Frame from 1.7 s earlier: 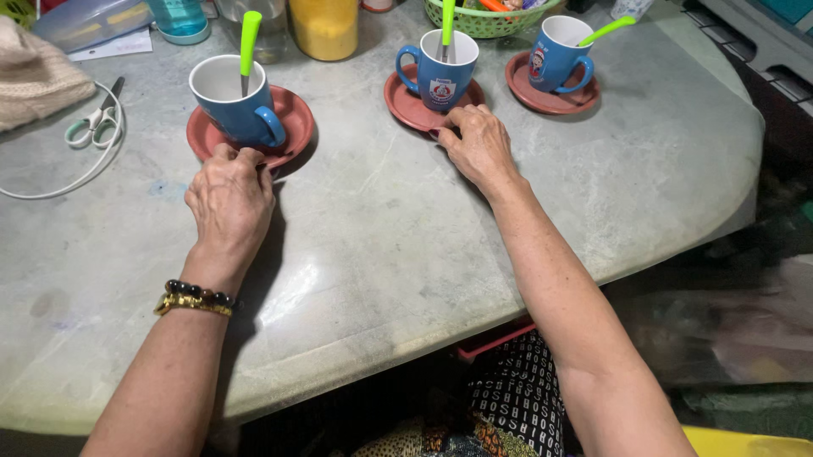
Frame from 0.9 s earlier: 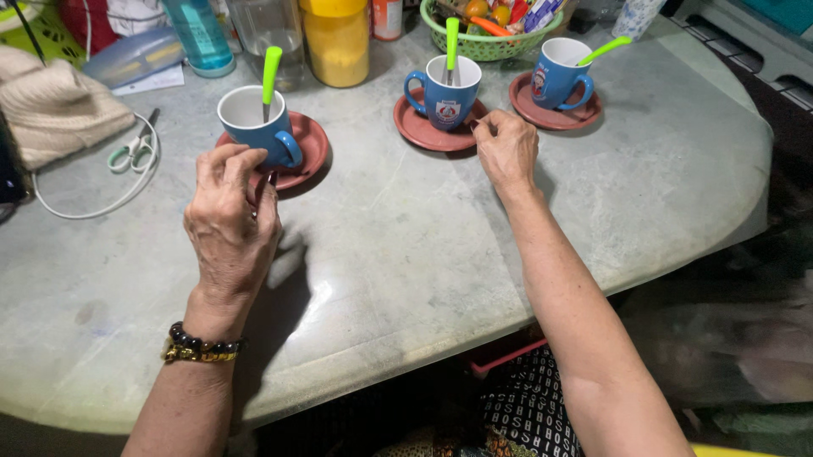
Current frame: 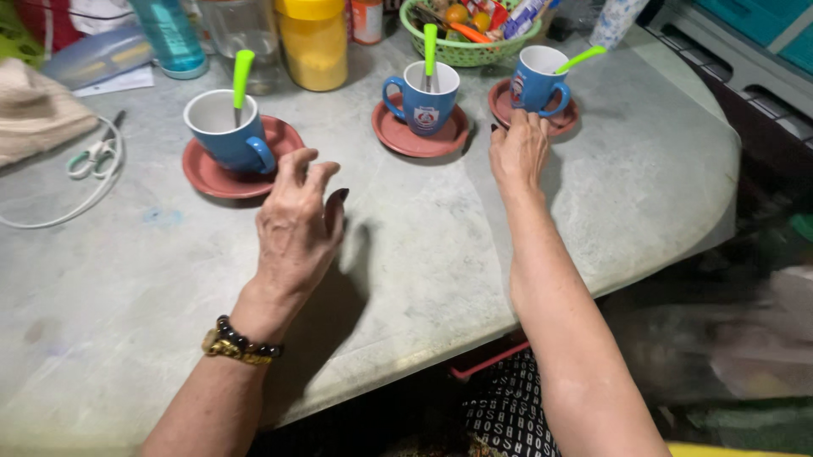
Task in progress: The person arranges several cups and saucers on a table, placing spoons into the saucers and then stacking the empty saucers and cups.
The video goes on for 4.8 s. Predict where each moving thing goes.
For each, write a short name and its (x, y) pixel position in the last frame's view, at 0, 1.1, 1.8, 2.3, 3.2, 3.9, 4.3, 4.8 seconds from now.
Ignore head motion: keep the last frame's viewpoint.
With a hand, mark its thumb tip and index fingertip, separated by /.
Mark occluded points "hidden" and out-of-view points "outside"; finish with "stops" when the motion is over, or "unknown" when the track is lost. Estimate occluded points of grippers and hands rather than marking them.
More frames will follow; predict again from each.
blue mug: (539, 80) (462, 163) (324, 173) (369, 177) (362, 207) (408, 156) (582, 103) (589, 109)
terracotta-red saucer: (533, 107) (468, 200) (385, 211) (397, 212) (399, 223) stops
green-handled spoon: (575, 61) (456, 154) (347, 182) (398, 149) (377, 178) (300, 138) (398, 225) (393, 225)
left hand: (336, 202)/(333, 166) (351, 188)/(343, 174) (343, 194)/(338, 170) (350, 221)/(350, 190) (388, 187)/(380, 130) (289, 133)/(278, 131) (399, 217)/(403, 212) (399, 253)/(413, 235)
right hand: (499, 128)/(510, 120) (417, 205)/(432, 206) (357, 258)/(352, 237) (419, 198)/(430, 205) (422, 210)/(409, 209) (463, 156)/(455, 162) (600, 116)/(588, 132) (596, 115)/(584, 128)

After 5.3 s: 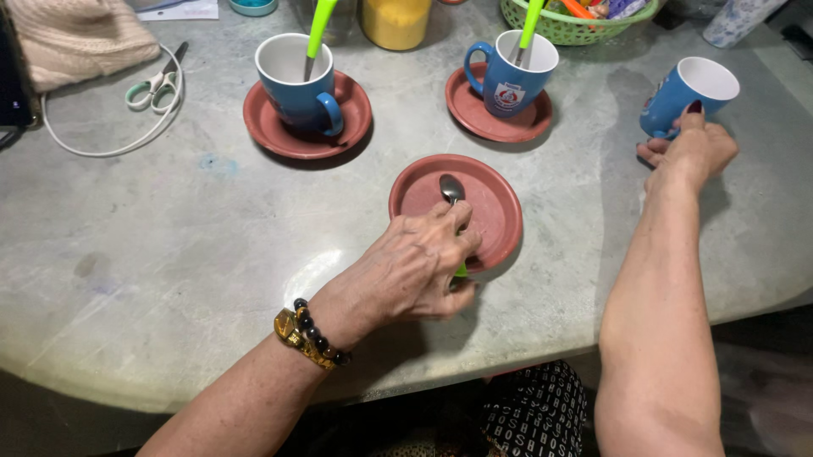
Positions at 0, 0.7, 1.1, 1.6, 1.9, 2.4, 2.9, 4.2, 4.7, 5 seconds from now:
blue mug: (516, 74) (516, 74) (517, 100) (529, 119) (527, 113) (536, 121) (448, 205) (472, 161) (526, 134) (524, 129)
terracotta-red saucer: (498, 104) (499, 105) (499, 132) (512, 153) stops
terracotta-red saucer: (455, 213) (455, 214) (420, 221) (426, 219) (429, 218) (421, 221) (422, 215) stops
green-handled spoon: (528, 29) (528, 29) (518, 49) (520, 71) (516, 68) (562, 63) (403, 174) (422, 143) (439, 187) (444, 202)
green-handled spoon: (456, 225) (406, 252) stops
left hand: (466, 287)/(463, 245) (399, 199)/(394, 187) (376, 183)/(369, 178) (373, 189)/(370, 179) (380, 189)/(373, 179) (368, 181)/(363, 169) (411, 148)/(416, 114) (438, 162)/(415, 163) (449, 227)/(463, 208) (443, 242)/(457, 221)
right hand: (698, 105)/(681, 122) (495, 143)/(495, 135) (526, 149)/(528, 153) (529, 144)/(582, 77) (500, 137)/(565, 75) (518, 151)/(577, 65) (464, 242)/(450, 127) (477, 199)/(482, 115) (519, 163)/(552, 88) (534, 165)/(556, 82)

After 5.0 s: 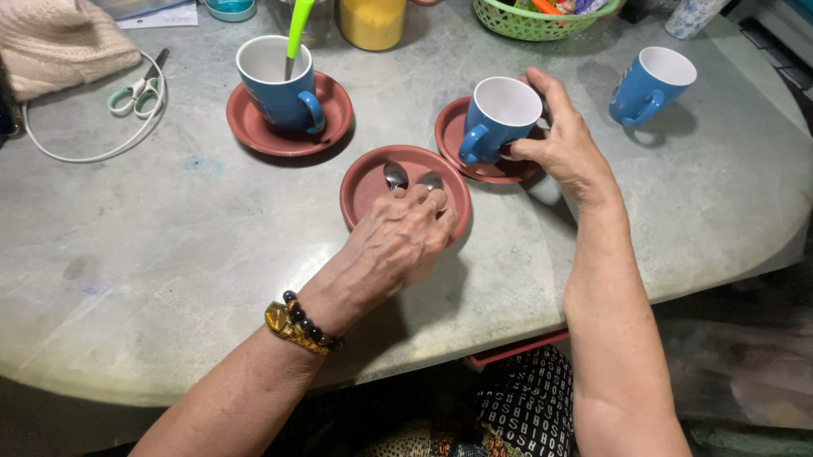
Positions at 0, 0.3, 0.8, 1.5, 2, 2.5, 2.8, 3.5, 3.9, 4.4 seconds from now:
blue mug: (500, 118) (494, 122) (501, 111) (599, 60) (598, 81) (589, 87) stops
terracotta-red saucer: (490, 141) (490, 141) (490, 141) (490, 141) (490, 141) (492, 147) (467, 189) (420, 212) hidden hidden
terracotta-red saucer: (405, 199) (405, 199) (405, 199) (405, 199) (405, 199) (410, 204) (415, 188) (420, 205) (411, 216) (407, 219)
green-handled spoon: (428, 190) (420, 221) (420, 221) (420, 221) (420, 221) (420, 222) (416, 205) (419, 223) (411, 234) (409, 241)
green-handled spoon: (395, 188) (395, 188) (395, 188) (395, 188) (395, 188) (392, 211) (388, 198) (399, 214) (391, 223) (391, 228)
left hand: (428, 229)/(441, 207) (424, 201)/(414, 193) (417, 194)/(399, 172) (406, 176)/(399, 159) (362, 168)/(351, 158) (350, 182)/(341, 181) (351, 173)/(339, 173) (356, 171)/(350, 172) (343, 158)/(337, 162) (322, 111)/(328, 120)
right hand: (513, 152)/(529, 72) (539, 115)/(527, 119) (474, 164)/(458, 156) (613, 76)/(601, 96) (615, 96)/(617, 106) (542, 141)/(546, 126) (502, 160)/(495, 150) (455, 175)/(453, 176) (453, 183)/(451, 187) (455, 182)/(453, 188)

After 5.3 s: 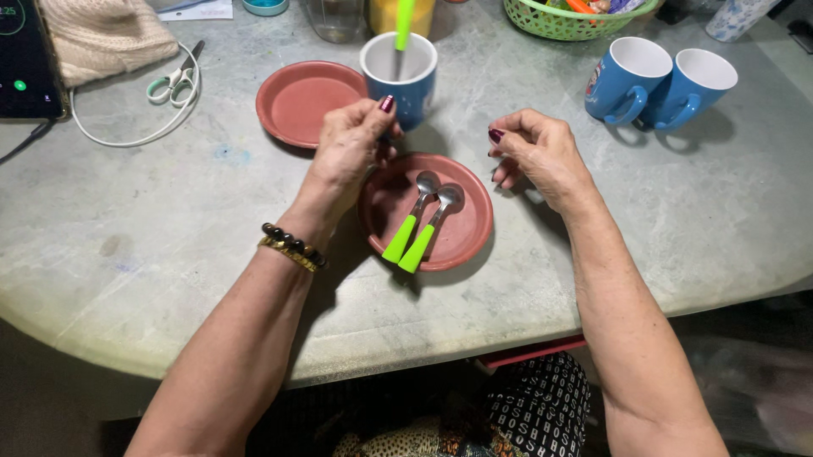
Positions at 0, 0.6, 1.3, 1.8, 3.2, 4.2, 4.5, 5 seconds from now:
blue mug: (399, 79) (450, 107) (416, 91) (387, 68) (589, 84) (581, 98) stops
terracotta-red saucer: (314, 104) (314, 104) (314, 104) (314, 104) (314, 104) (320, 105) (379, 144) (460, 192)
terracotta-red saucer: (427, 211) (427, 211) (427, 211) (427, 211) (427, 211) (430, 211) (464, 170) (465, 173)
green-handled spoon: (403, 36) (493, 99) (548, 108) (423, 204) (415, 210) (400, 209) (432, 158) (436, 158)
green-handled spoon: (431, 227) (431, 227) (431, 227) (431, 227) (431, 227) (429, 228) (463, 187) (458, 188)
green-handled spoon: (412, 216) (412, 216) (412, 216) (412, 216) (412, 216) (408, 219) (443, 172) (445, 177)
left hand: (388, 102)/(393, 131) (428, 134)/(424, 156) (400, 111)/(394, 131) (373, 89)/(373, 122) (413, 111)/(400, 92) (287, 124)/(262, 112) (329, 147)/(329, 133) (380, 159)/(401, 147)
right hand: (497, 135)/(493, 133) (513, 85)/(510, 69) (580, 82)/(587, 95) (400, 215)/(412, 190) (559, 100)/(640, 54) (471, 184)/(468, 182) (516, 152)/(507, 142) (517, 153)/(513, 152)

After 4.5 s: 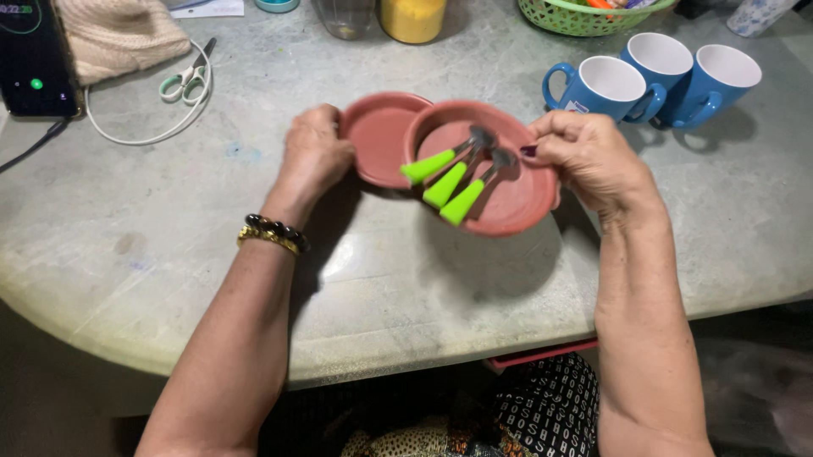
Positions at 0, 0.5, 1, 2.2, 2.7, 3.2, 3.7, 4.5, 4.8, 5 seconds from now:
blue mug: (601, 91) (601, 91) (601, 91) (614, 111) (706, 140) (697, 125) (690, 111) stops
terracotta-red saucer: (391, 140) (474, 189) (468, 194) hidden hidden hidden hidden hidden hidden hidden
terracotta-red saucer: (480, 168) (480, 171) (470, 184) (444, 182) (442, 181) (442, 181) (441, 182) (447, 180) (452, 179) (453, 175)
green-handled spoon: (448, 156) (451, 155) (454, 186) (433, 191) (433, 191) (433, 191) (433, 191) (445, 192) (456, 189) (454, 186)
green-handled spoon: (479, 185) (473, 187) (477, 201) (462, 193) (462, 193) (462, 193) (462, 193) (471, 184) (483, 180) (480, 178)
green-handled spoon: (459, 170) (460, 175) (459, 192) (444, 192) (444, 192) (444, 192) (444, 192) (457, 189) (468, 186) (466, 183)
left hand: (341, 143)/(341, 128) (394, 156)/(415, 144) (426, 185)/(406, 152) (380, 156)/(376, 156) (379, 156)/(375, 156) (378, 155)/(374, 159) (382, 158)/(375, 157) (382, 171)/(374, 168) (389, 159)/(381, 157) (384, 150)/(383, 150)
right hand: (534, 149)/(524, 140) (534, 150)/(530, 149) (513, 154)/(506, 141) (594, 119)/(616, 113) (680, 141)/(707, 140) (685, 137)/(707, 131) (696, 134)/(708, 112) (477, 146)/(475, 138) (487, 144)/(486, 135) (490, 139)/(488, 131)

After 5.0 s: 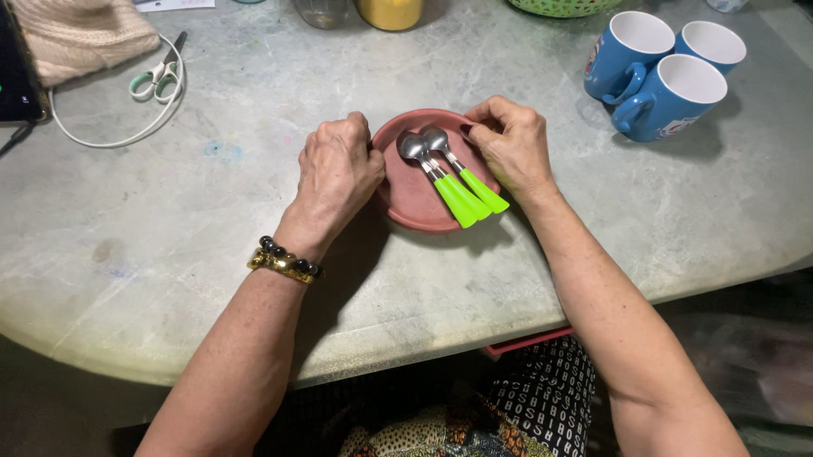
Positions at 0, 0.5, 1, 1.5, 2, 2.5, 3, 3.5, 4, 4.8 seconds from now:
terracotta-red saucer: (434, 169) (436, 170) (435, 166) (435, 167) (450, 184) (450, 181) (458, 188) (422, 108) (298, 78) (301, 83)
green-handled spoon: (437, 180) (440, 180) (438, 171) (478, 117) (501, 114) (507, 114) (532, 96) (512, 121) (505, 126) (528, 107)
green-handled spoon: (462, 170) (465, 169) (461, 163) (472, 120) (495, 121) (495, 122) (518, 101) (505, 119) (493, 136) (514, 113)
green-handled spoon: (448, 176) (451, 176) (447, 169) (468, 122) (492, 123) (493, 123) (517, 103) (503, 121) (490, 138) (513, 116)
left hand: (362, 146)/(361, 146) (362, 143)/(364, 156) (372, 148)/(366, 155) (371, 152)/(367, 152) (378, 163)/(380, 167) (384, 155)/(385, 148) (399, 154)/(395, 150) (345, 109)/(339, 100) (268, 98)/(248, 94) (380, 121)/(374, 119)
right hand: (471, 130)/(469, 121) (471, 133)/(468, 123) (445, 183)/(482, 160) (482, 142)/(482, 134) (486, 149)/(498, 146) (490, 138)/(492, 137) (506, 116)/(510, 127) (496, 150)/(491, 141) (487, 158)/(488, 154) (504, 129)/(507, 134)

